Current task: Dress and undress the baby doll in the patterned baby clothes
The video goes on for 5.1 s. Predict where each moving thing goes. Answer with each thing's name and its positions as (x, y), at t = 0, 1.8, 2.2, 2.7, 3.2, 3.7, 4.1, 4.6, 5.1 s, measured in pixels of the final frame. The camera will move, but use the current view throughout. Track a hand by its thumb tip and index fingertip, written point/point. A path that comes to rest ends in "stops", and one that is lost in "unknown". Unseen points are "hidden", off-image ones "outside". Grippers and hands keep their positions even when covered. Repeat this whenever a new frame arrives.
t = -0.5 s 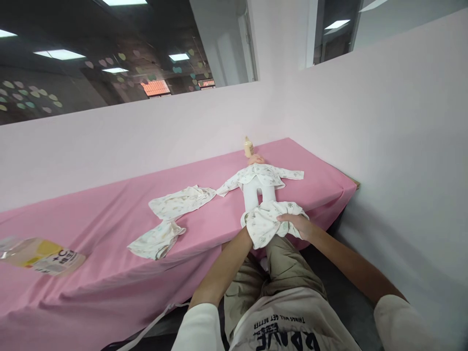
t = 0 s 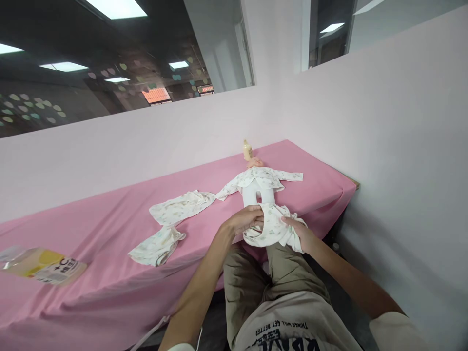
white patterned baby pants: (273, 224) (273, 229) (278, 222) (279, 221) (278, 216) (275, 208) (268, 216) (266, 221) (266, 204)
left hand: (275, 211)/(273, 214) (279, 202)/(275, 197) (282, 234)/(281, 218) (271, 215)/(274, 219) (269, 212)/(269, 219) (268, 211)/(272, 201) (255, 218)/(257, 218) (251, 231)/(252, 229) (244, 197)/(244, 200)
right hand: (281, 218)/(276, 215) (279, 205)/(273, 208) (277, 205)/(277, 212) (272, 208)/(278, 214) (269, 224)/(268, 215) (283, 222)/(276, 213) (288, 200)/(285, 200) (288, 212)/(281, 210) (281, 189)/(278, 192)

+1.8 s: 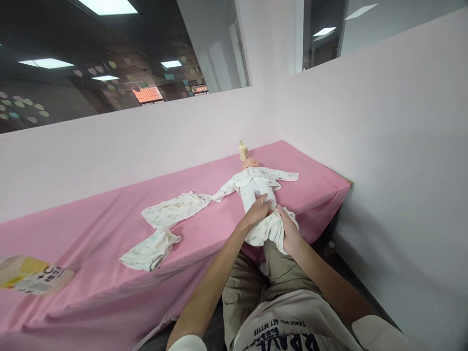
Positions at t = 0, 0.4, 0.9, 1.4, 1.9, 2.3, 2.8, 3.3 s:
white patterned baby pants: (271, 229) (275, 221) (276, 221) (275, 216) (272, 208) (265, 216) (263, 221) (263, 204)
left hand: (275, 202)/(271, 197) (280, 234)/(278, 218) (268, 215)/(271, 219) (265, 213)/(267, 219) (265, 211)/(268, 201) (252, 219)/(254, 218) (248, 232)/(249, 230) (241, 198)/(241, 201)
right hand: (276, 205)/(270, 208) (274, 205)/(273, 212) (269, 208)/(275, 214) (267, 224)/(265, 215) (280, 222)/(273, 213) (285, 199)/(281, 199) (285, 212)/(277, 210) (277, 189)/(275, 192)

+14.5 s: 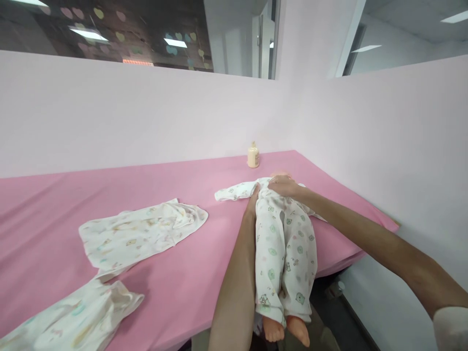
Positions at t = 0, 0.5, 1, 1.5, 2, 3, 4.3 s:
white patterned baby pants: (285, 249) (284, 250) (276, 257) stops
white patterned long-sleeved baby shirt: (267, 184) (267, 184) (287, 191) (288, 198) (292, 197) (287, 203) (284, 201)
left hand: (260, 182)/(277, 187) (259, 184)/(276, 188) (264, 195)/(258, 201) (248, 213)/(246, 216) (273, 199)/(266, 207) (253, 219)/(252, 212) (253, 224)/(251, 225)
right hand: (272, 187)/(274, 193) (287, 189)/(285, 185) (314, 187)/(315, 191) (314, 216)/(317, 221) (306, 208)/(308, 211) (314, 223)/(317, 234) (312, 229)/(310, 216)

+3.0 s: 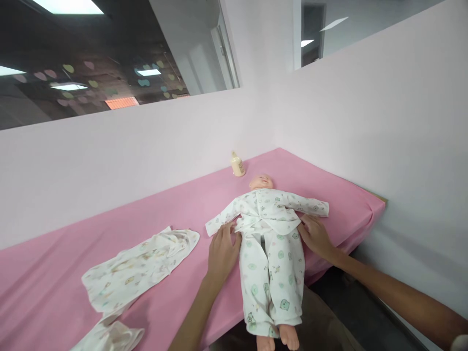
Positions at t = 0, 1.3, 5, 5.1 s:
white patterned long-sleeved baby shirt: (266, 210) (260, 210) (242, 210) (241, 208)
left hand: (237, 232)/(237, 224) (238, 237)/(239, 237) (228, 208)/(227, 218) (227, 199)/(228, 205)
right hand: (298, 221)/(303, 231) (294, 230)/(291, 216) (246, 189)/(243, 192) (246, 189)/(243, 192)

